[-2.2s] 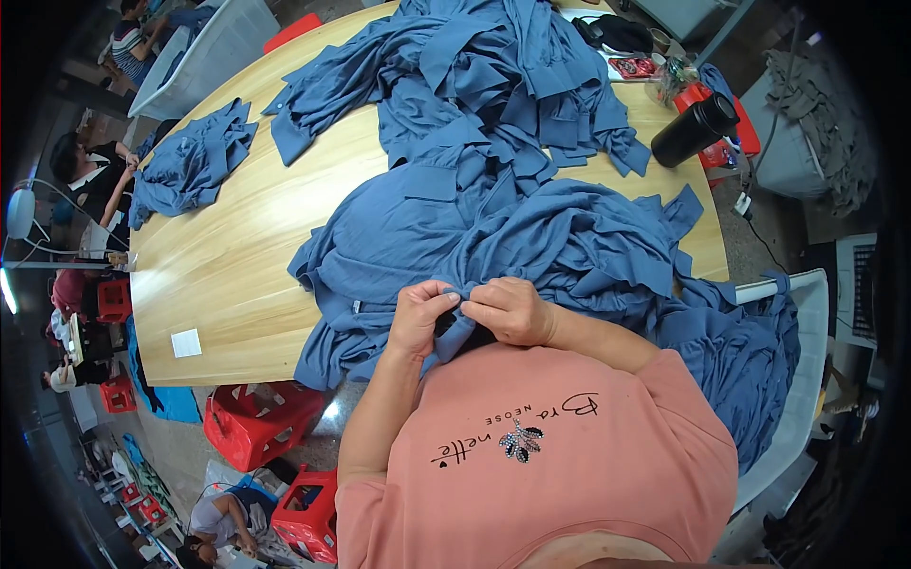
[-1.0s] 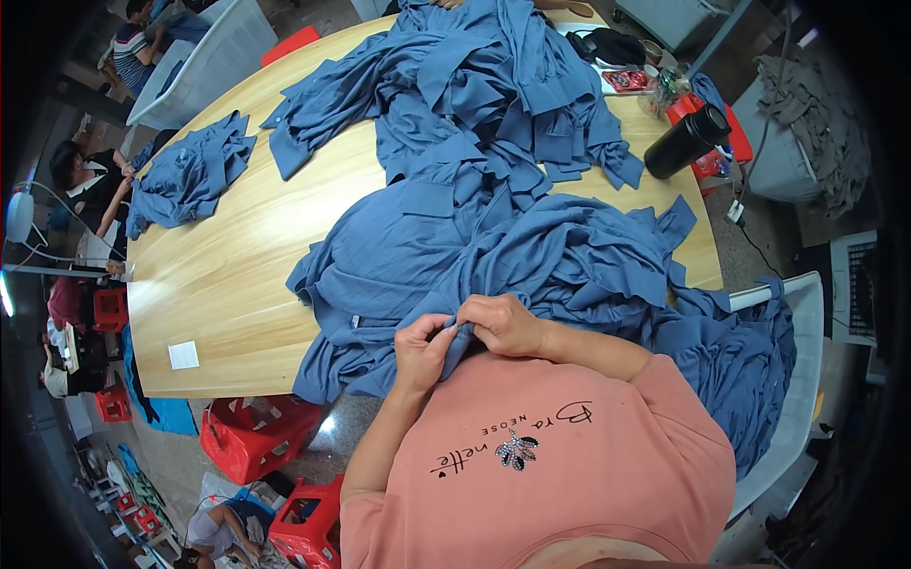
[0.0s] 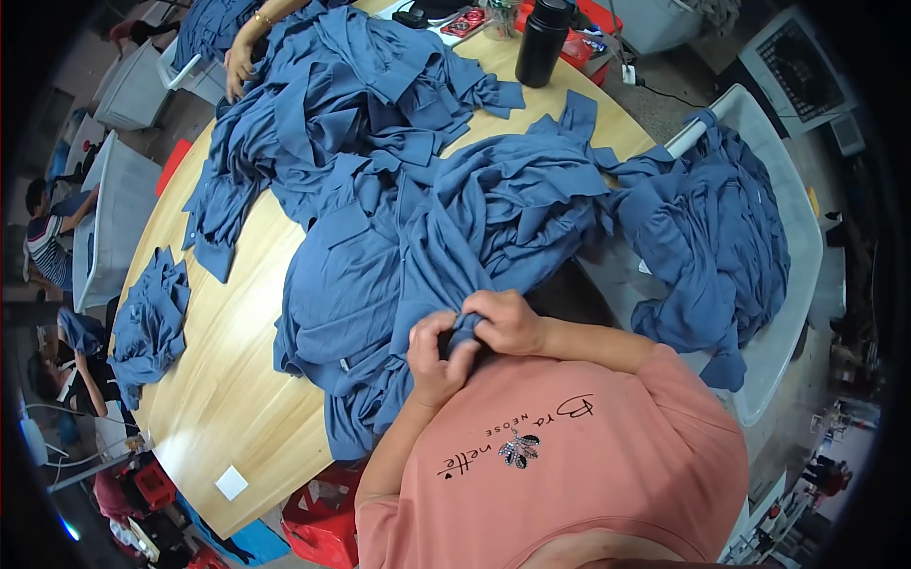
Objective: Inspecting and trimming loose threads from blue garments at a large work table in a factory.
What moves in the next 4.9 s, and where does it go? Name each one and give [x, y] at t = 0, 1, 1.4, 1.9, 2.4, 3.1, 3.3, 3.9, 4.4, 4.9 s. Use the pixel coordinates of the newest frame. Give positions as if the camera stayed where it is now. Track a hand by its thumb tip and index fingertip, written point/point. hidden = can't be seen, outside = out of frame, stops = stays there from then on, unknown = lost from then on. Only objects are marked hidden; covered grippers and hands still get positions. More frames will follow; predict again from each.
blue shirt: [484, 220] [835, 135] [748, 220] [748, 220] [748, 220] [748, 220] [748, 220] hidden hidden hidden
blue shirt: [678, 267] [678, 267] [678, 267] [661, 256] [622, 258] [688, 250] [699, 214] stops
blue shirt: [349, 299] [349, 299] [349, 299] [349, 299] [349, 299] [349, 299] [349, 299] [349, 299] [431, 259] [435, 246]
right hand: [480, 322]/[469, 314] [660, 289]/[656, 284] [673, 300]/[669, 294] [676, 278]/[676, 259] [649, 272]/[649, 260] [696, 238]/[693, 225] [726, 277]/[729, 260] [694, 222]/[692, 217] [484, 230]/[486, 222] [497, 279]/[488, 276]

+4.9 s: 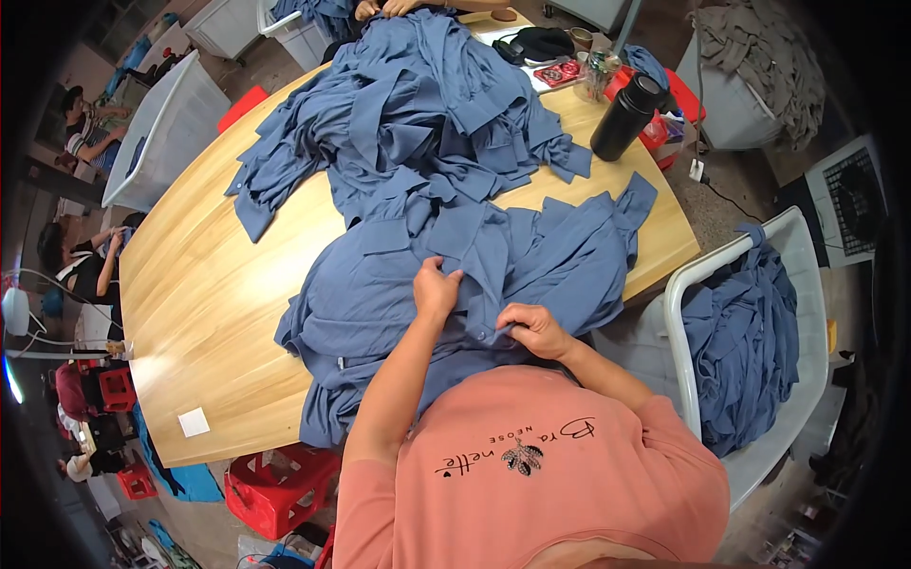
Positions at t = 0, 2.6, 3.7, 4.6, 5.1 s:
blue shirt: [463, 284] [394, 302] [389, 310] [386, 308] [410, 305]
left hand: [454, 271]/[439, 265] [465, 316]/[461, 311] [466, 317]/[467, 318] [452, 309]/[451, 309] [426, 317]/[422, 310]
right hand: [508, 336]/[501, 331] [484, 325]/[478, 323] [479, 319]/[467, 320] [468, 306]/[462, 301] [470, 306]/[460, 293]

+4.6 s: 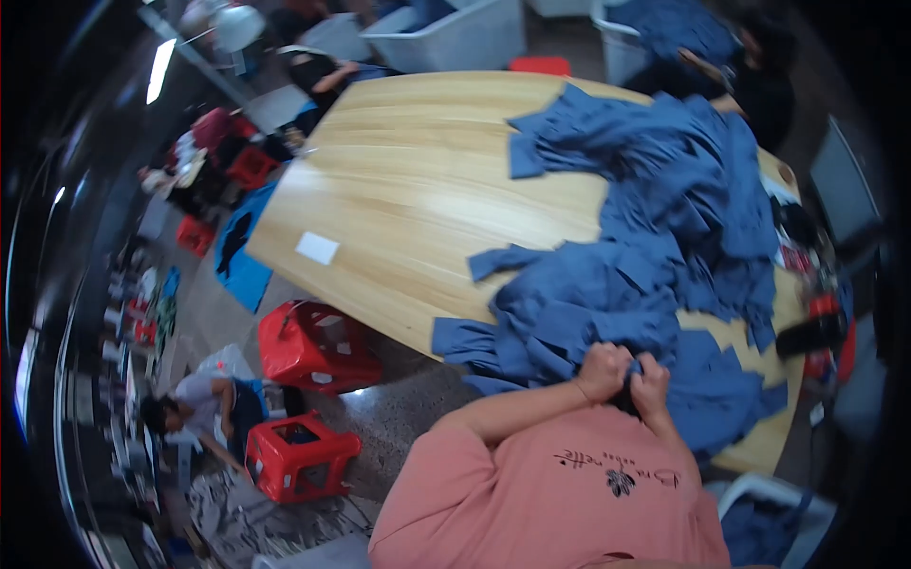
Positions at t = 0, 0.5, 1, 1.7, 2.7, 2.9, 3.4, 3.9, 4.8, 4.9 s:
blue shirt: [587, 320] [603, 333] [607, 332] stops
left hand: [626, 363]/[626, 362] [603, 351]/[603, 344] [610, 349]/[604, 346] [600, 363]/[585, 375] [597, 363]/[599, 358] [605, 367]/[604, 363] [608, 361]/[607, 365] [604, 366]/[606, 365] stops
right hand: [637, 371]/[636, 364] [637, 372]/[641, 357] [623, 372]/[622, 367] [623, 377]/[623, 368] [619, 386]/[620, 380] [616, 387]/[617, 381] [616, 382]/[616, 377] [618, 373]/[616, 369] stops

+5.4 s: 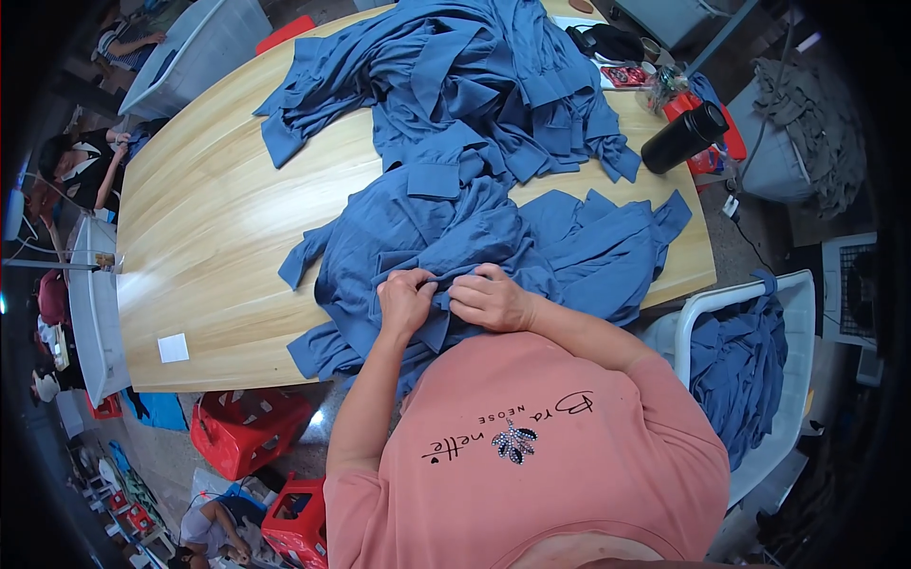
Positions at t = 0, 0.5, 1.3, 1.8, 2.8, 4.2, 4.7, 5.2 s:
blue shirt: [444, 259] [443, 257] [441, 257] [440, 255] [442, 256] [767, 398] [740, 375] [740, 375]
blue shirt: [587, 256] [587, 256] [587, 256] [587, 256] [587, 256] [587, 256] [587, 256] [502, 296]
left hand: [432, 284]/[429, 280] [433, 287]/[432, 282] [441, 286]/[441, 292] [440, 288]/[444, 290] [437, 296]/[438, 292] [719, 455]/[736, 452] [598, 324]/[597, 313] [413, 362]/[411, 355]
right hand: [469, 305]/[458, 299] [457, 298]/[447, 293] [454, 303]/[452, 301] [456, 300]/[453, 298] [447, 296]/[453, 291] [737, 439]/[736, 435] [669, 325]/[669, 312] [492, 291]/[484, 274]

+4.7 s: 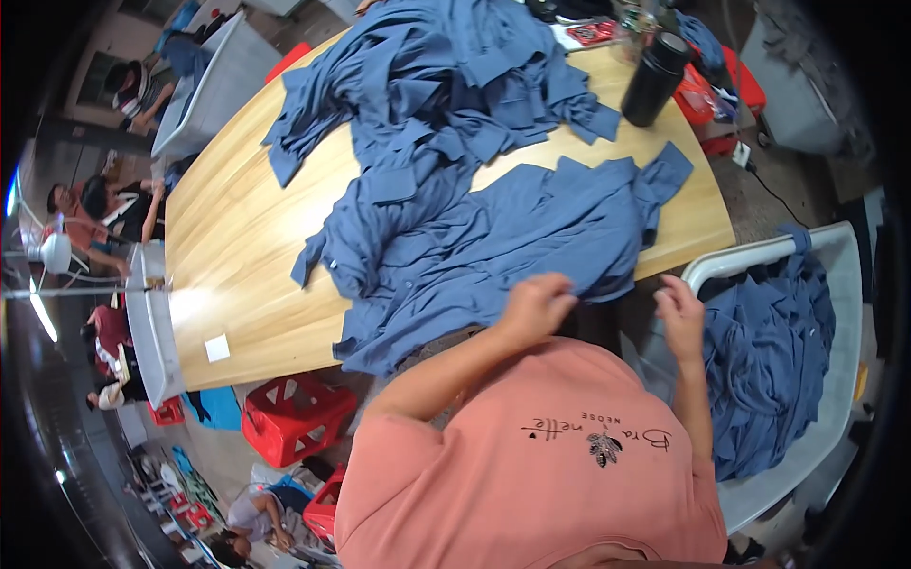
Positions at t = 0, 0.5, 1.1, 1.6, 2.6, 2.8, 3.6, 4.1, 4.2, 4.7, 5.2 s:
blue shirt: [512, 249] [458, 275] [457, 261] [457, 251] [448, 256] [444, 257] [434, 263] [398, 278] [393, 283] [397, 270] [427, 260]
left hand: [567, 298]/[566, 286] [402, 345]/[398, 338] [409, 309]/[406, 304] [403, 298]/[410, 304] [423, 309]/[431, 300] [425, 306]/[432, 301] [400, 274]/[405, 274] [420, 300]/[426, 299] [421, 302]/[426, 300] [422, 296]/[422, 292] [410, 295]/[413, 291]
right hand: [661, 295]/[662, 280] [470, 273]/[458, 257] [459, 284]/[456, 280] [424, 308]/[415, 300] [429, 303]/[420, 302] [426, 308]/[420, 306] [406, 301]/[400, 296] [415, 305]/[397, 304] [410, 304]/[399, 304] [412, 303]/[402, 304] [420, 300]/[409, 297]

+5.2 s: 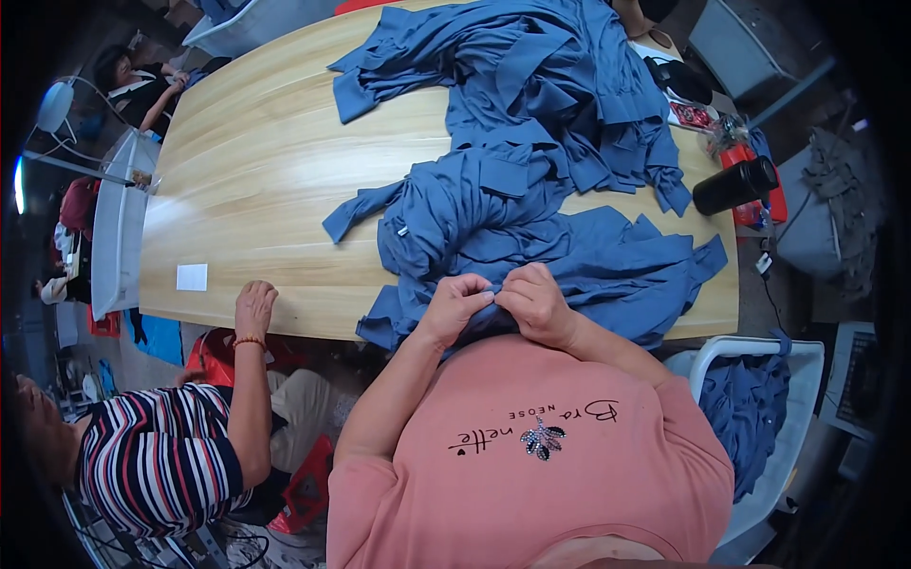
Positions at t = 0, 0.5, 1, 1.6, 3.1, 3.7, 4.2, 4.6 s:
left hand: [494, 297]/[496, 293] [487, 299]/[488, 294] [488, 280]/[484, 275] [473, 289]/[475, 290] [483, 288]/[484, 285] [480, 292]/[481, 288] [477, 287]/[476, 287] [478, 288]/[472, 284]
right hand: [511, 306]/[504, 301] [497, 301]/[498, 296] [511, 276]/[520, 275] [486, 294]/[483, 287] [495, 296]/[496, 293] [489, 293]/[501, 291] [490, 285]/[497, 285] [497, 279]/[508, 279]

